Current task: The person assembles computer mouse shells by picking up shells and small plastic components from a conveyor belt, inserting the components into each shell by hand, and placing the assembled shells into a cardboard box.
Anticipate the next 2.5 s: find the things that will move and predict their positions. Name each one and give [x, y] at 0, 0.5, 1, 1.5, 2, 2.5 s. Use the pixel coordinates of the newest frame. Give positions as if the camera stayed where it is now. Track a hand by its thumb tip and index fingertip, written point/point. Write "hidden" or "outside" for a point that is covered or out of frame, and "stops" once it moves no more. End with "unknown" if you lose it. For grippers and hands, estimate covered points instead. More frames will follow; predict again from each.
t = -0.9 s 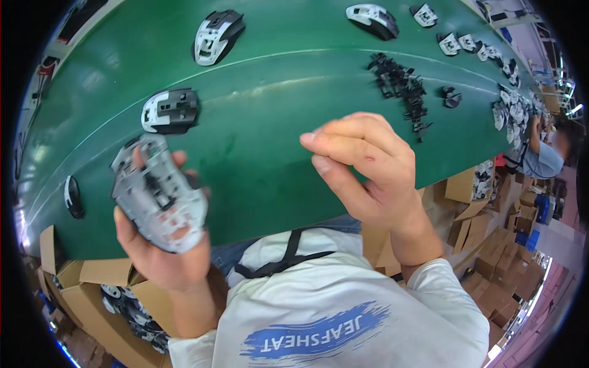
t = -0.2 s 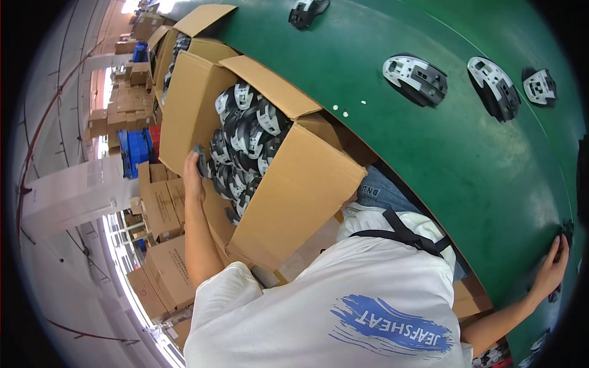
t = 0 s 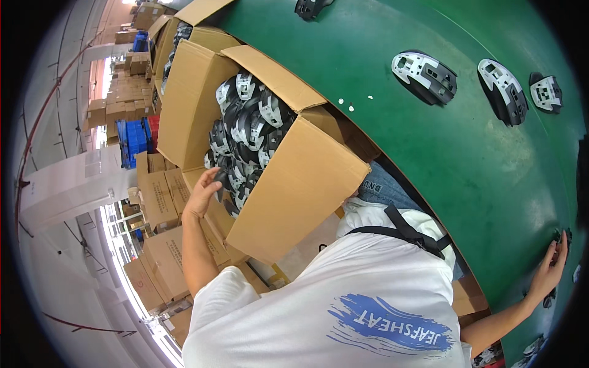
black and white mouse shell: [546, 93] [546, 93] [545, 81] [523, 208] [514, 222] [503, 219]
small black plastic component: hidden hidden [534, 270] [527, 210] [513, 223] [508, 217]
left hand: [217, 180]/[217, 166] [225, 104]/[224, 87] [547, 98]/[554, 70] [540, 179]/[550, 164] [533, 213]/[540, 182] [525, 187]/[534, 191]
right hand: [555, 243]/[562, 235] [545, 250]/[550, 243] [532, 275]/[534, 275] [519, 228]/[531, 232] [514, 225]/[518, 236] [508, 228]/[512, 238]

